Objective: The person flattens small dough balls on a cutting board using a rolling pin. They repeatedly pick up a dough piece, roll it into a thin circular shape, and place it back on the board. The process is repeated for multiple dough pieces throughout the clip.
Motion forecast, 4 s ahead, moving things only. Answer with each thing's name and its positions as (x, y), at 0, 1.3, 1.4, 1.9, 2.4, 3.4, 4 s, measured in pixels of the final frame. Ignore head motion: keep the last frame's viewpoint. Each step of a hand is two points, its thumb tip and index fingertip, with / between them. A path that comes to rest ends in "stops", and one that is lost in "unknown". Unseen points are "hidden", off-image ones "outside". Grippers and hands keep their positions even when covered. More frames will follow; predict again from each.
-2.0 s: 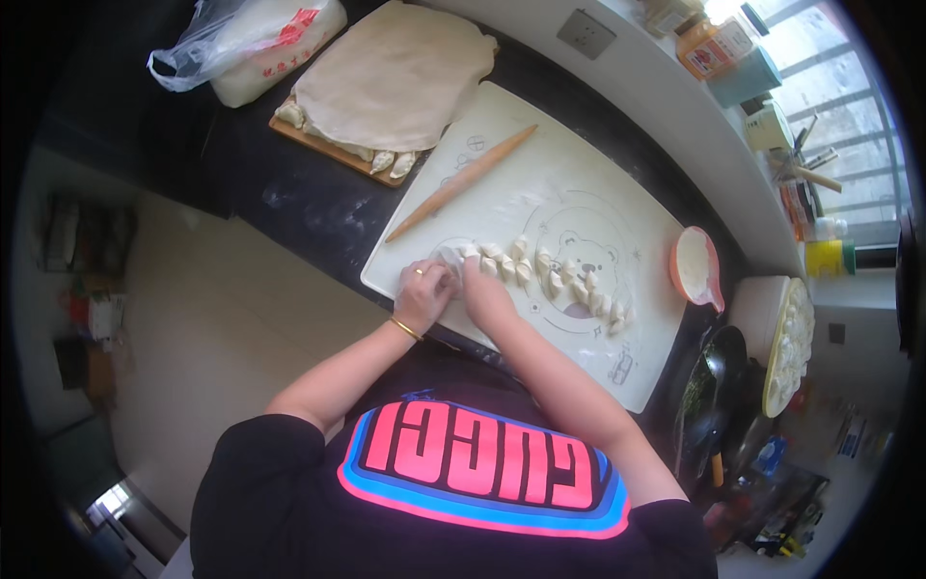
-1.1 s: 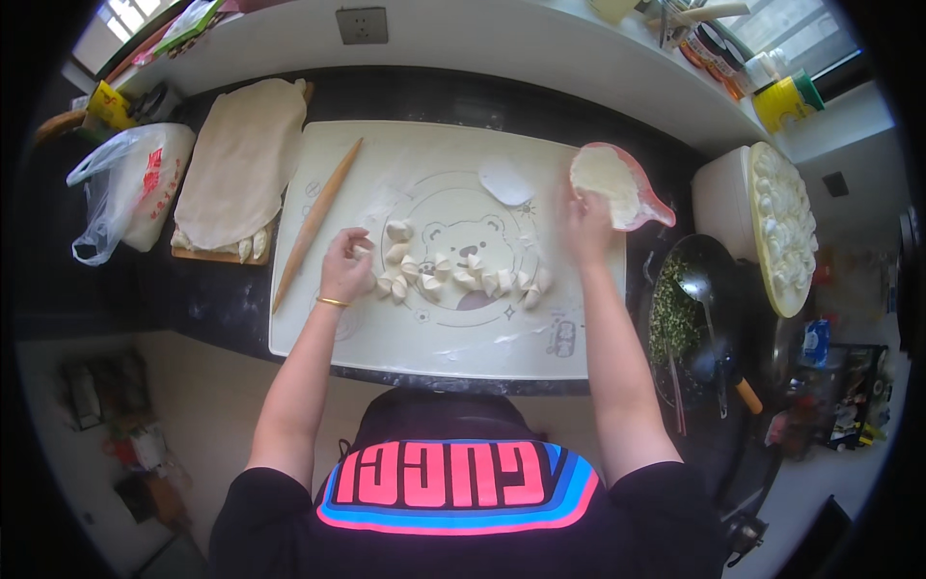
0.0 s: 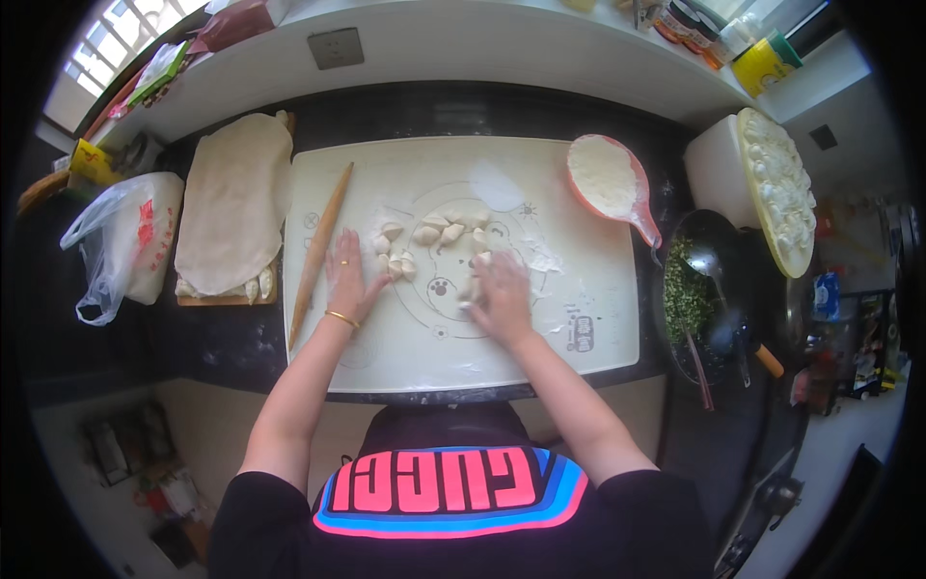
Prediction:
small dough piece: hidden hidden hidden (463, 231) (498, 306) (480, 263) (480, 263)
right hand: (473, 298)/(481, 253) (416, 229)/(425, 189) (419, 189)/(435, 156) (508, 233)/(521, 218) (517, 279)/(521, 246) (544, 246)/(550, 220) (520, 254)/(540, 220)

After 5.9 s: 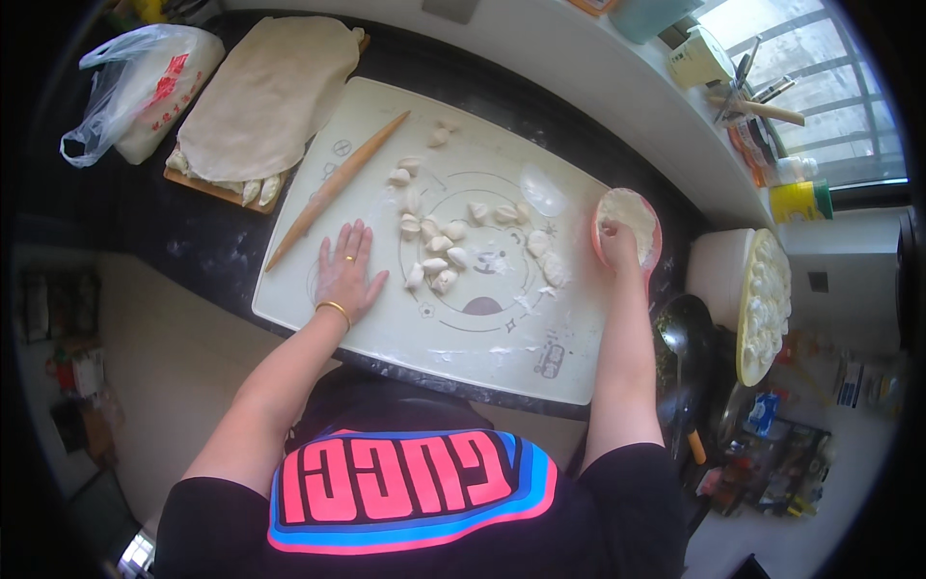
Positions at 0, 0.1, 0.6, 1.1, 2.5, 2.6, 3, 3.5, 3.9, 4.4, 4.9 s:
small dough piece: hidden hidden hidden hidden (493, 260) (493, 261) (511, 262) (533, 264) stops
small dough piece: hidden hidden hidden hidden (487, 226) (487, 226) (487, 226) (484, 232) (494, 268) (487, 265) (472, 258)
right hand: (604, 234)/(605, 227) (604, 237)/(605, 232) (454, 272)/(471, 229) (425, 223)/(437, 181) (513, 260)/(518, 242) (490, 273)/(499, 248) (468, 289)/(485, 250) (482, 238)/(495, 221) (489, 272)/(502, 250) (477, 291)/(496, 251) (504, 265)/(513, 236)

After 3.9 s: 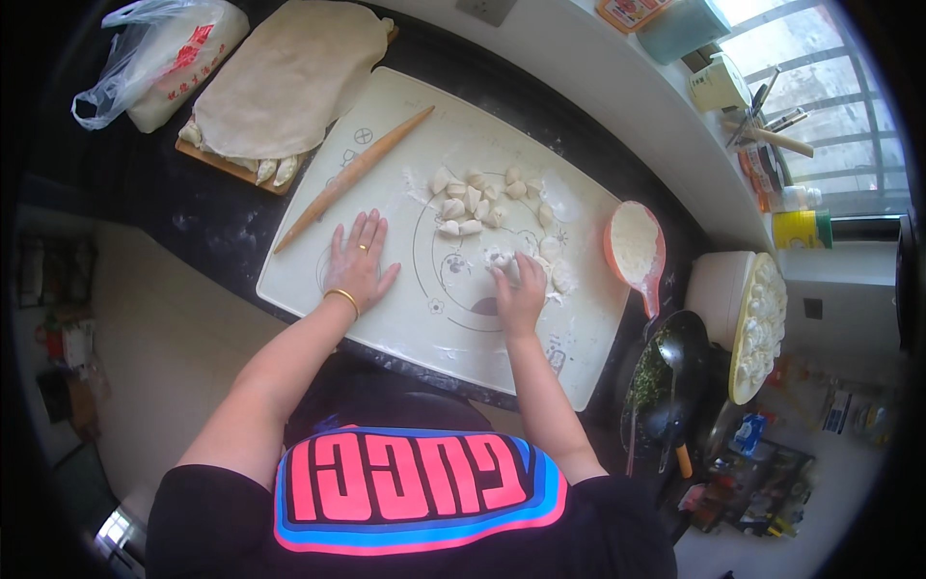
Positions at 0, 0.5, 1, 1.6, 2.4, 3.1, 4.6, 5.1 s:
small dough piece: (512, 269) (509, 248) (505, 214) stops
right hand: (498, 273)/(513, 253) (485, 291)/(507, 254) (514, 268)/(525, 241) (504, 240)/(530, 213) (519, 268)/(525, 255) (480, 263)/(504, 231) (483, 264)/(486, 241) (458, 287)/(484, 247)

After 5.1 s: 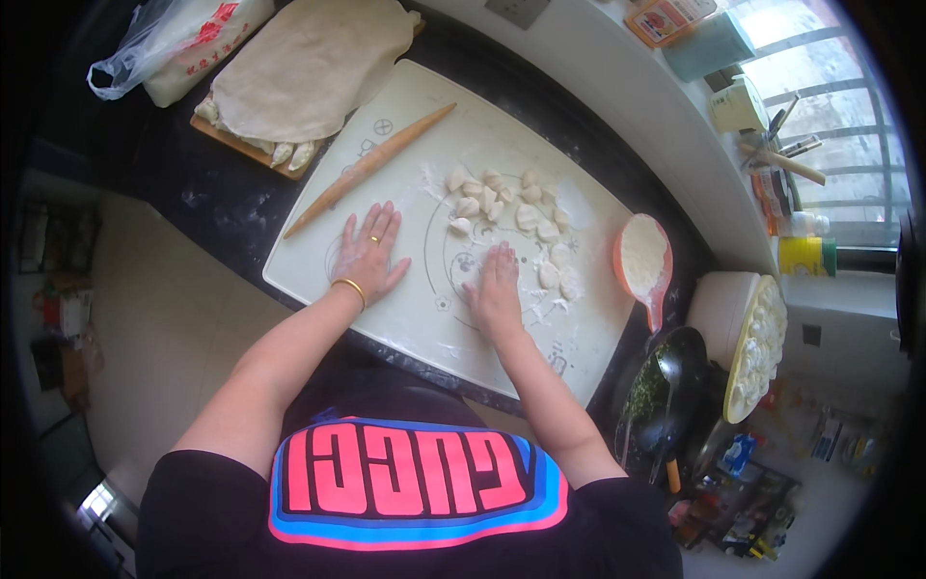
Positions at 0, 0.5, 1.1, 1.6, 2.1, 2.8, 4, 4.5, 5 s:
small dough piece: hidden hidden hidden hidden hidden (498, 242) hidden (438, 209) (438, 209)
right hand: (466, 287)/(494, 249) (484, 269)/(490, 250) (467, 251)/(473, 243) (459, 285)/(485, 245) (456, 287)/(483, 246) (498, 253)/(506, 238) (415, 266)/(431, 223) (502, 233)/(504, 222) (466, 269)/(493, 234)

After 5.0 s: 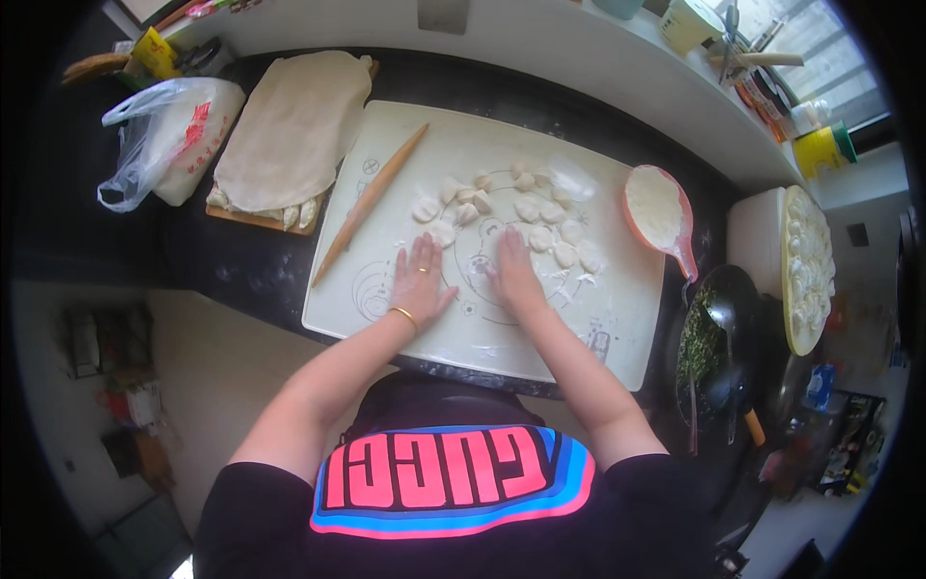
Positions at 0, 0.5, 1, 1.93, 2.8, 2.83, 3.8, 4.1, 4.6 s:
left hand: (451, 286)/(432, 241) (467, 277)/(449, 230) (465, 272)/(437, 225) unknown
right hand: (487, 272)/(503, 232) (473, 286)/(489, 241) (481, 212)/(482, 188) (485, 265)/(507, 226) (481, 263)/(500, 221) (481, 264)/(500, 219) (539, 266)/(548, 248) (501, 299)/(525, 252) (467, 237)/(485, 199)

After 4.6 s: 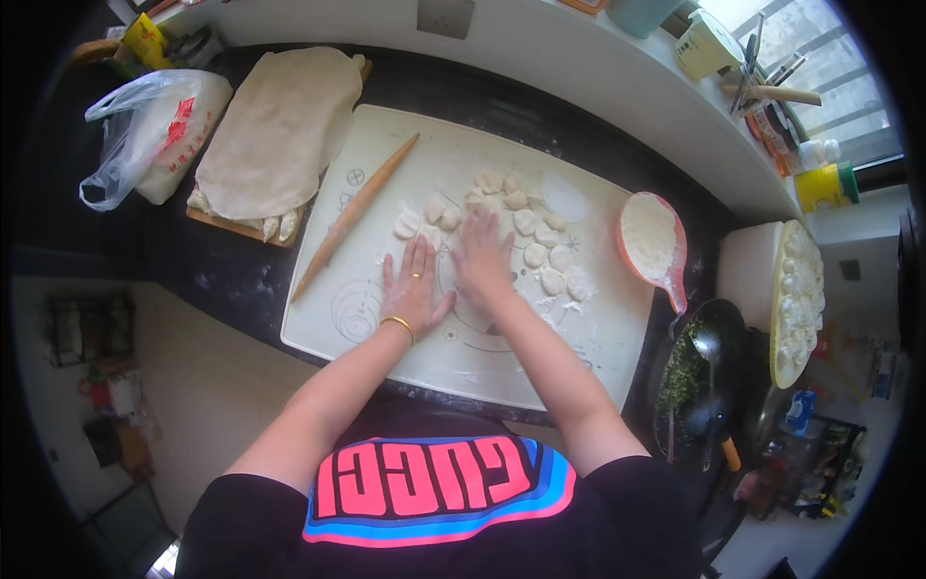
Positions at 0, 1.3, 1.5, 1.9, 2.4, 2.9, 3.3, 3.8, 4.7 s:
right hand: (452, 254)/(473, 215) (472, 298)/(500, 253) (472, 299)/(497, 253) (476, 226)/(489, 191) (506, 244)/(507, 231) (474, 325)/(477, 306) (475, 322)/(479, 298) (496, 300)/(508, 275) (473, 226)/(477, 193)

